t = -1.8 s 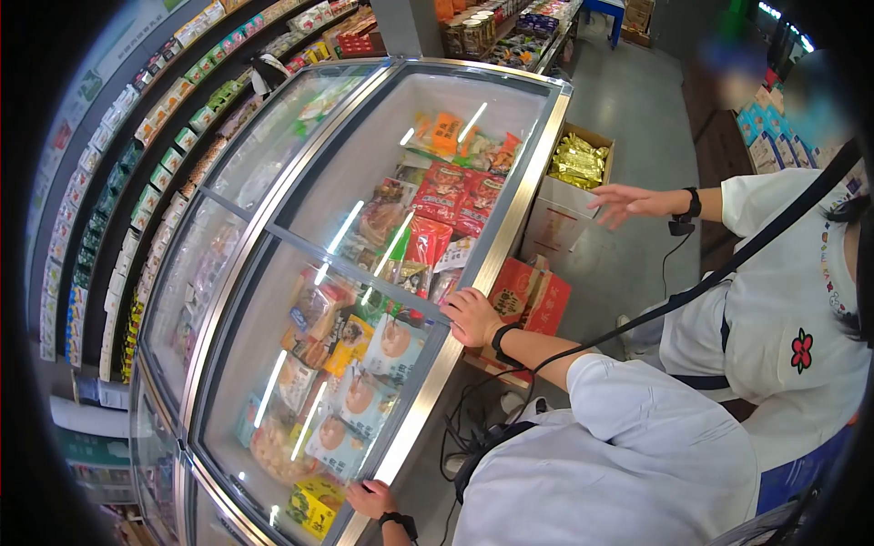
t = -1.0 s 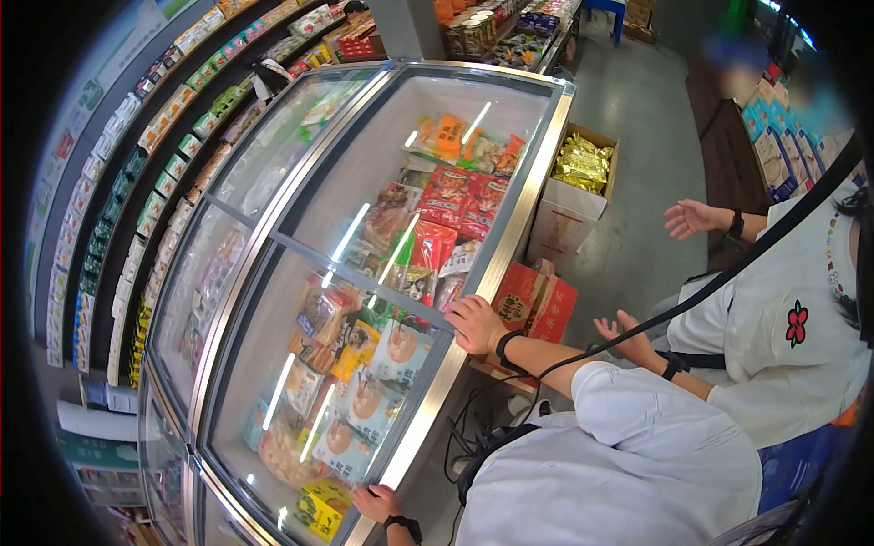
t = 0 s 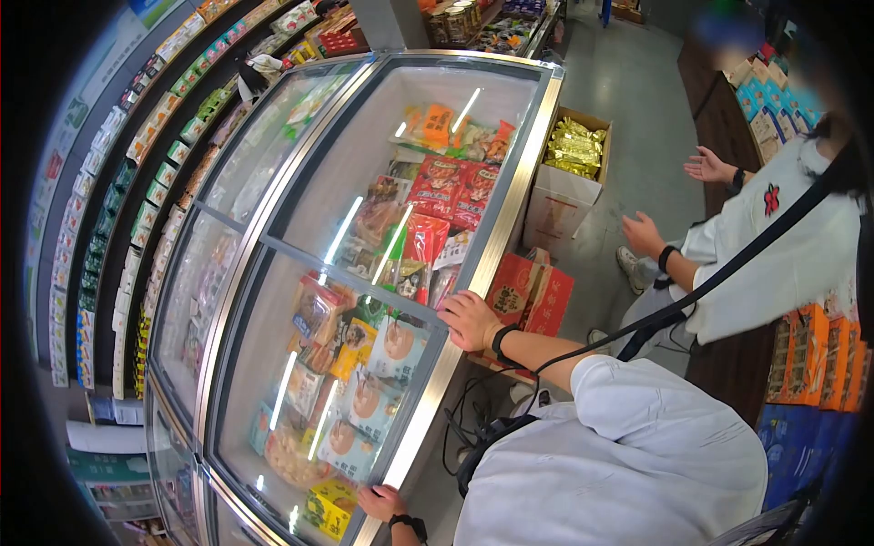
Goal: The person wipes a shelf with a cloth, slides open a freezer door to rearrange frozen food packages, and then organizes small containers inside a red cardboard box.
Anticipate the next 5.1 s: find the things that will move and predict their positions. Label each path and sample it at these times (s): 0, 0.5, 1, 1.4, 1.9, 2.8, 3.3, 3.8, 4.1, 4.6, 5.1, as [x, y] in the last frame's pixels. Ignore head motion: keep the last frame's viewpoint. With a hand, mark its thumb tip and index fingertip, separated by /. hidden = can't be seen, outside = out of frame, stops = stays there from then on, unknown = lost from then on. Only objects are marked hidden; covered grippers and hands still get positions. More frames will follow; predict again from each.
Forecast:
left hand: [375, 486]/[373, 492] [377, 486]/[374, 492] [377, 483]/[370, 484] [383, 482]/[380, 486] [406, 462]/[398, 465] [444, 334]/[424, 333] stops
right hand: [454, 330]/[442, 314] [452, 330]/[442, 316] [561, 342]/[558, 320] [661, 379]/[663, 377] [655, 319]/[655, 318] [524, 200]/[515, 186] [490, 219]/[478, 189] [485, 218]/[474, 188] [471, 151]/[468, 144] [396, 68]/[397, 71] unknown

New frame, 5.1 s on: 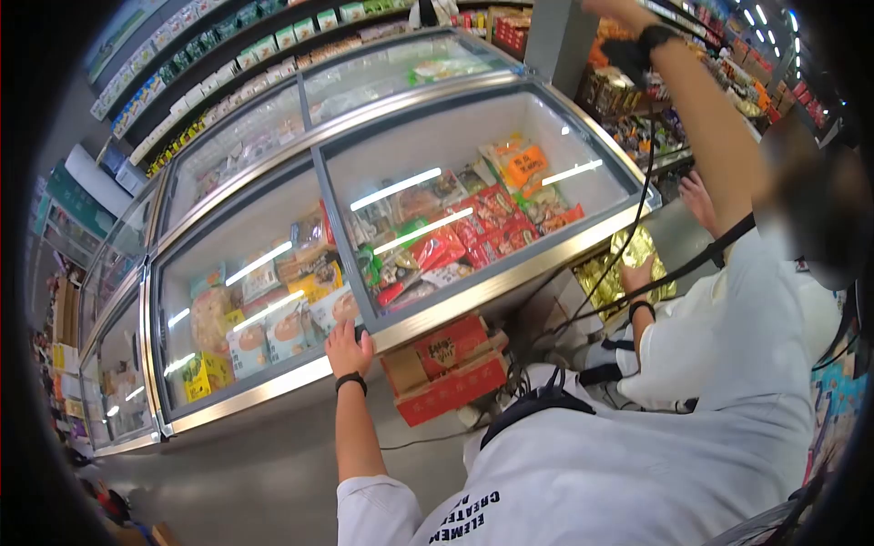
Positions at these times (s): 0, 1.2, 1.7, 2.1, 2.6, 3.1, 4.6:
sliding glass freezer door: [471, 188] [459, 198] [458, 197] [414, 193] [403, 204] stops

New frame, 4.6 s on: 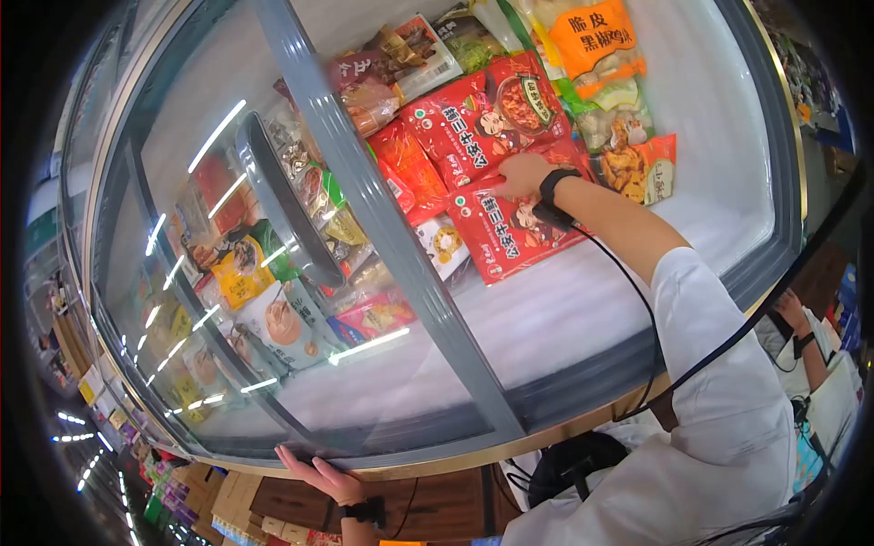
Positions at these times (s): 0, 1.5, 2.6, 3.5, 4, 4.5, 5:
red frozen food bag with cartoon print: [488, 119] [511, 138] [499, 114] stops
long red skewer package with clear window: [382, 191] [382, 191] [382, 191] [360, 236] [410, 199] [343, 218] [302, 145]
right hand: [500, 195]/[509, 176] [527, 115]/[531, 109] [486, 193]/[500, 187] [377, 219]/[382, 228] [468, 177]/[458, 166] [420, 191]/[407, 188] [396, 117]/[393, 121]

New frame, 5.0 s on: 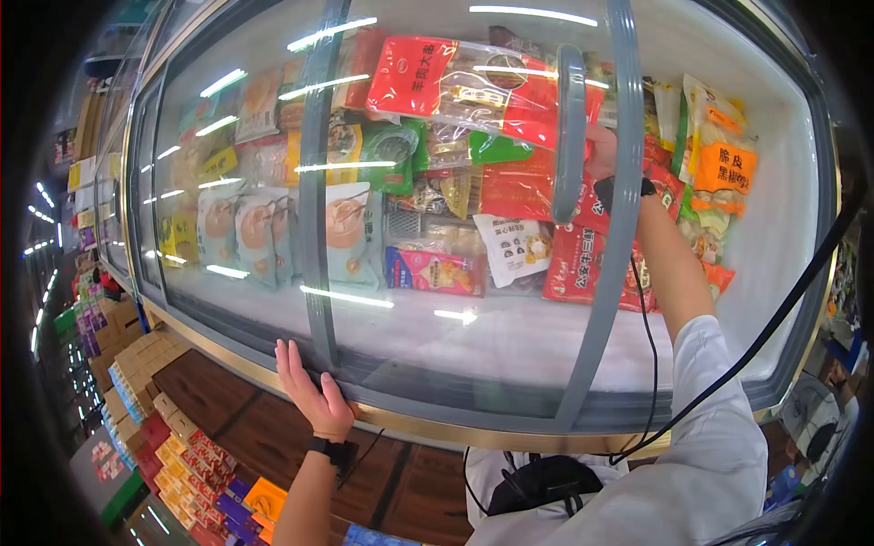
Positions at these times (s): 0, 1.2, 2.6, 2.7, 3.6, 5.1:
long red skewer package with clear window: [478, 89] [518, 203] stops
dark printed frozen food packet: [430, 229] [430, 229] [419, 224] [415, 226] [415, 278] [454, 329]
orange-edged fried snack bag: [710, 277] [710, 277] [710, 277] [710, 277] [710, 277] [711, 312]
right hand: [576, 128]/[567, 129] [620, 195]/[614, 199] [445, 225]/[444, 210] [444, 228]/[443, 215] [441, 266]/[430, 249] [754, 382]/[743, 385]

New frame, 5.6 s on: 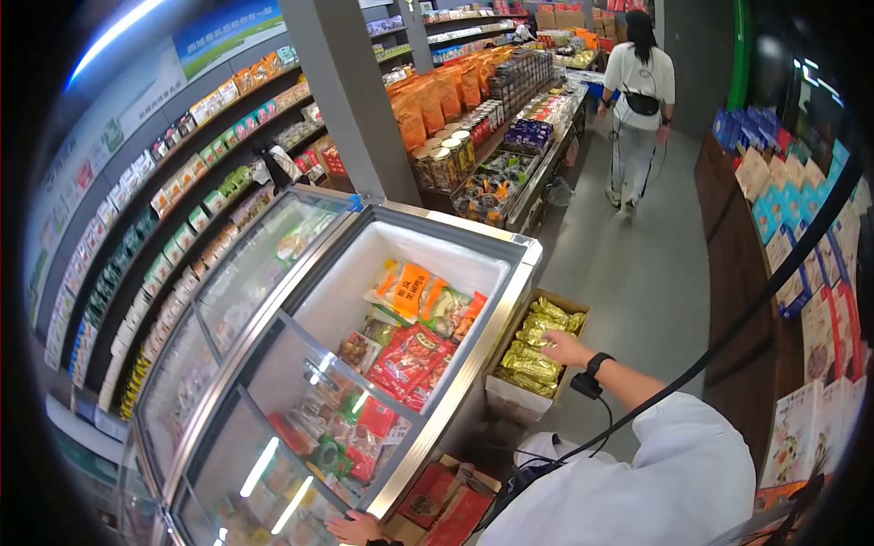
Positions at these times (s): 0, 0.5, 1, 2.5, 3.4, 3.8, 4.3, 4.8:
sliding glass freezer door: [307, 416] [306, 425] [307, 426] [399, 337] [372, 352] stops
left hand: [348, 509]/[330, 519] [354, 433]/[342, 429] [329, 373]/[323, 379] [431, 249]/[436, 247] [369, 291]/[382, 285] outside outside outside
right hand: [541, 351]/[541, 339] [510, 292]/[514, 277] [511, 272]/[518, 257] [508, 275]/[515, 258] [506, 276]/[509, 260] [514, 267]/[516, 256] [533, 167]/[519, 149] [450, 466]/[443, 464]

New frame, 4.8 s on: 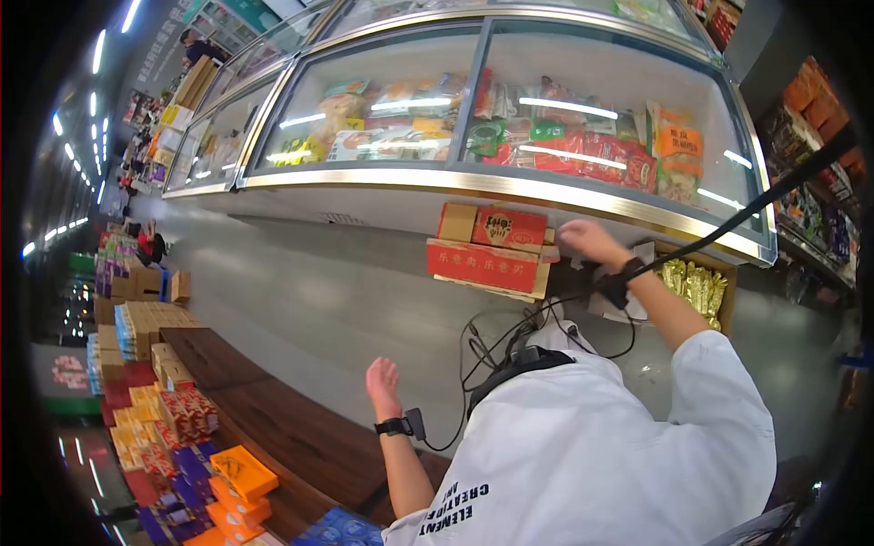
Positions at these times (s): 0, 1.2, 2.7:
left hand: [371, 366]/[377, 357] [456, 260]/[455, 257] [431, 227]/[441, 202]
right hand: [566, 234]/[562, 228] [496, 284]/[496, 280] [489, 288]/[497, 266]

